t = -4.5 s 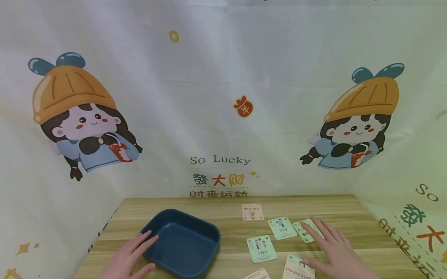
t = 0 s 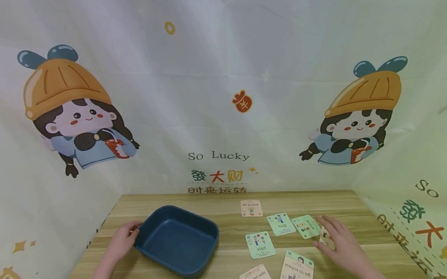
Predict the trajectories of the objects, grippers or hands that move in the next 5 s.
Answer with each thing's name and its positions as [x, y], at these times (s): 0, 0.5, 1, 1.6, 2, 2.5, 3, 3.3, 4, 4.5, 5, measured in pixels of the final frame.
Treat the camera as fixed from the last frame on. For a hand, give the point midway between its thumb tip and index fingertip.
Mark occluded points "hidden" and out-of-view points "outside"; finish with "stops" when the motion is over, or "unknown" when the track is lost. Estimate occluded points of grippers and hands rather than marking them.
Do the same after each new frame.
left hand: [141, 220] [140, 222] [138, 227] [136, 234] [135, 238] [135, 242] stops
right hand: [302, 223] [302, 223] [303, 224] [303, 222] [307, 220] [312, 213] [319, 211] [322, 212] [325, 220] [325, 224] [324, 226]

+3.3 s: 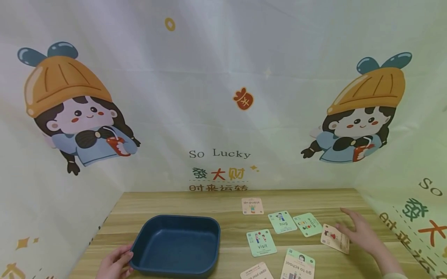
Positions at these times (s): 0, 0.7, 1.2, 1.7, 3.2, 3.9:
right hand: [324, 211] [326, 218] [327, 223] [325, 225] [324, 230] [326, 230]

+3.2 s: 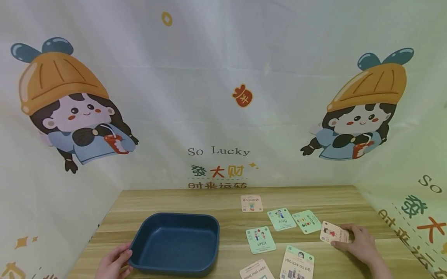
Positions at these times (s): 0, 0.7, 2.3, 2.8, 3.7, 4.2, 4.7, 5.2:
pink flashcard with girl in red dress: [335, 235] [335, 235] hidden [335, 234] [330, 223] [325, 210] [319, 200] [300, 197]

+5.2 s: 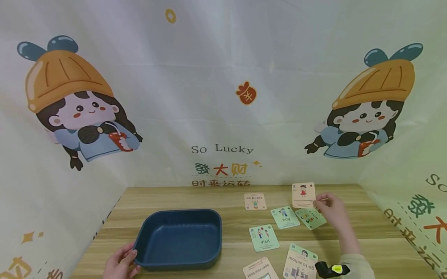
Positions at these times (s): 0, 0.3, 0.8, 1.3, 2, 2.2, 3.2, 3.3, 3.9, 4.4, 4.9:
dark blue plastic tray: [180, 238] [180, 238] [180, 236] [183, 233] [188, 231] [190, 231] stops
pink flashcard with girl in red dress: [304, 195] [296, 194] [281, 193] [262, 190] [239, 191] [236, 191] [213, 193] [211, 195] [206, 201] [204, 205] [211, 231]
left hand: [139, 239] [139, 239] [140, 238] [142, 235] [148, 232] [150, 231] [151, 230] stops
right hand: [303, 195] [295, 195] [282, 193] [264, 191] [244, 191] [242, 191] [222, 193] [221, 194] [216, 198] [214, 202] [218, 196]

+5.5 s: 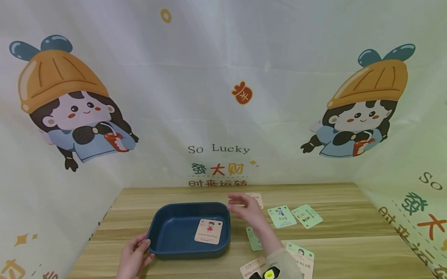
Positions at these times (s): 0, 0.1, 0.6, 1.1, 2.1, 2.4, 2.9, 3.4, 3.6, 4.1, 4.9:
right hand: [223, 196] [224, 196] [234, 201] [244, 207] [251, 230] [250, 235] [249, 245] [249, 253] [249, 256] [250, 256] [252, 248]

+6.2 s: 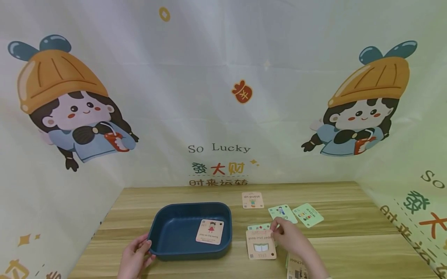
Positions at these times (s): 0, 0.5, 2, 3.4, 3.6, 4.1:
pink 'open your book' flashcard: [261, 244] [259, 234] [255, 212] [232, 204] [228, 205] [220, 209]
right hand: [263, 226] [262, 218] [261, 203] [241, 197] [238, 198] [230, 202]

